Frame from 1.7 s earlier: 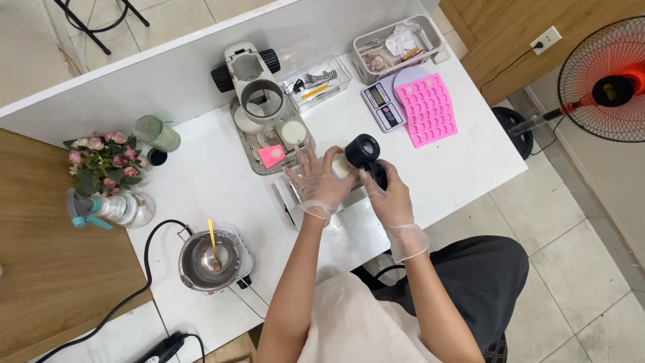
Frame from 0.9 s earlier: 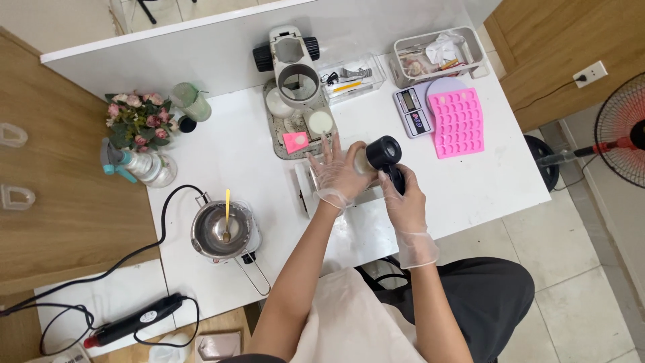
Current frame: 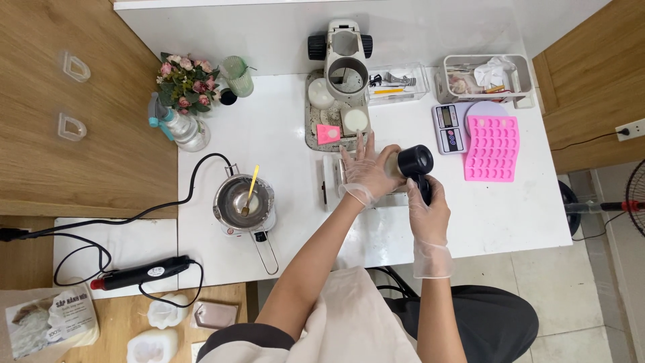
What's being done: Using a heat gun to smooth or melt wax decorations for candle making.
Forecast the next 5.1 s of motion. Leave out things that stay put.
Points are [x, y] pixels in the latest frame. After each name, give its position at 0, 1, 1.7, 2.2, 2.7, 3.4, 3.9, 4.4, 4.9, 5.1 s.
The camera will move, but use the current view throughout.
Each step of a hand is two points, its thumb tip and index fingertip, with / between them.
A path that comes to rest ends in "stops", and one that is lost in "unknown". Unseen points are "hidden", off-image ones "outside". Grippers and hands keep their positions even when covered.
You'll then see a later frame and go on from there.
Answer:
black handheld mini fan: [416, 167] [418, 168] [446, 172] [427, 157] [415, 150] [407, 154] [404, 155] stops
left hand: [407, 181]/[398, 151] [410, 181]/[398, 151] [409, 179]/[394, 154] [409, 180]/[394, 154] [410, 186]/[389, 148] [401, 178]/[386, 148] stops
right hand: [409, 177]/[424, 175] [411, 178]/[427, 176] [444, 183]/[445, 183] [428, 164]/[430, 170] [406, 167]/[423, 161] [397, 165]/[417, 162] [395, 168]/[413, 162] stops

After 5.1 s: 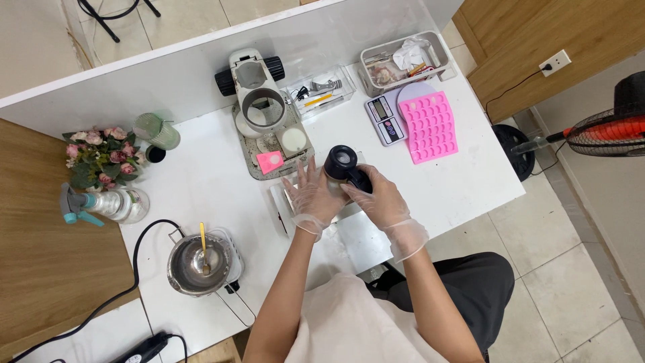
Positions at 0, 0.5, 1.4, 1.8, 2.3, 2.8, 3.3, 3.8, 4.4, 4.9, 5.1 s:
black handheld mini fan: [346, 167] [347, 167] [350, 167] [348, 167] [350, 166] [361, 152] [359, 153] [358, 153] [374, 147] [357, 155] [353, 158]
left hand: [352, 188]/[327, 164] [350, 187]/[329, 162] [349, 187]/[328, 160] [348, 186]/[327, 159] [351, 185]/[327, 156] [353, 182]/[332, 156] [352, 182]/[335, 157] [354, 181]/[334, 155] [357, 181]/[336, 160] [357, 180]/[334, 153] [355, 180]/[331, 154]
right hand: [343, 185]/[356, 169] [344, 185]/[358, 169] [345, 183]/[359, 168] [344, 183]/[358, 168] [346, 182]/[362, 167] [357, 165]/[369, 157] [356, 166]/[367, 158] [354, 165]/[366, 157] [370, 159]/[378, 155] [352, 168]/[368, 157] [348, 173]/[365, 161]

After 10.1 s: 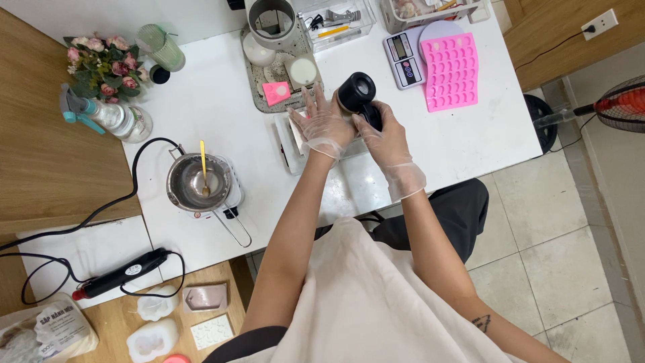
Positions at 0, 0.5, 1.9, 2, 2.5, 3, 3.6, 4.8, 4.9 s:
right hand: [354, 112]/[370, 102] [354, 112]/[370, 102] [353, 114]/[370, 103] [354, 113]/[370, 103] [355, 113]/[370, 103] [355, 113]/[371, 103] [355, 114]/[371, 103] [364, 108]/[377, 100] [366, 106]/[380, 99]

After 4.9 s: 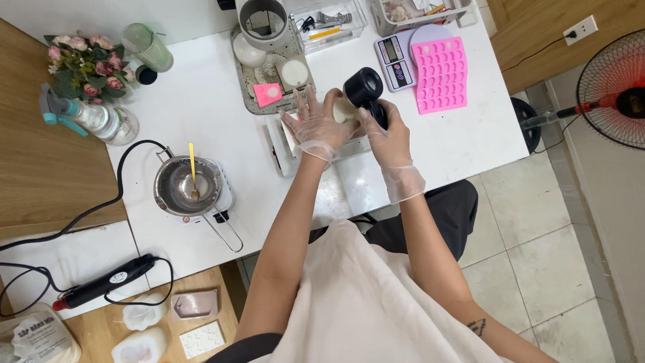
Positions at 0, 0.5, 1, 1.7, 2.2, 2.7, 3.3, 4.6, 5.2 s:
black handheld mini fan: [367, 94] [370, 85] [367, 86] [362, 88] [360, 88] [363, 87] [361, 87] [372, 117] [368, 122]
left hand: [353, 118]/[338, 91] [360, 117]/[339, 99] [357, 115]/[338, 95] [357, 119]/[337, 95] [357, 117]/[337, 95] [356, 118]/[337, 97] [356, 119]/[337, 95] [366, 131]/[337, 93] [357, 128]/[338, 96]
right hand: [362, 106]/[375, 99] [363, 96]/[377, 92] [360, 99]/[375, 95] [354, 101]/[372, 98] [353, 101]/[368, 99] [356, 101]/[371, 97] [354, 101]/[369, 98] [370, 138]/[375, 130] [363, 140]/[372, 132]

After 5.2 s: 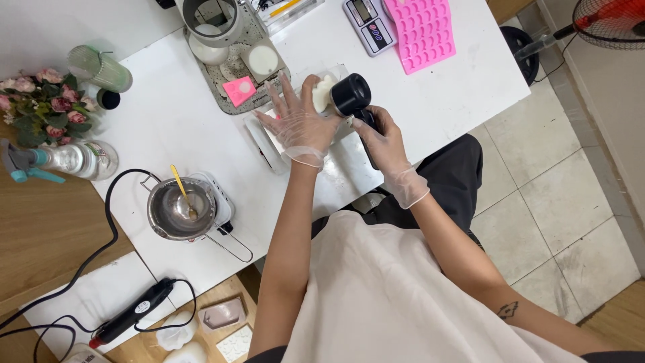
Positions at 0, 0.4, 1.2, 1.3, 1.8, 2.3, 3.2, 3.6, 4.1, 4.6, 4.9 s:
black handheld mini fan: [355, 102] [366, 96] [363, 96] [362, 94] [346, 73] [341, 66] [340, 71] [340, 73] [342, 72] stops
right hand: [353, 123]/[361, 111] [366, 114]/[372, 106] [363, 114]/[369, 107] [362, 112]/[368, 104] [350, 93]/[354, 85] [344, 86]/[349, 78] [342, 90]/[348, 83] [341, 91]/[348, 86] [344, 90]/[350, 86] [341, 89]/[355, 82] [339, 89]/[352, 82]

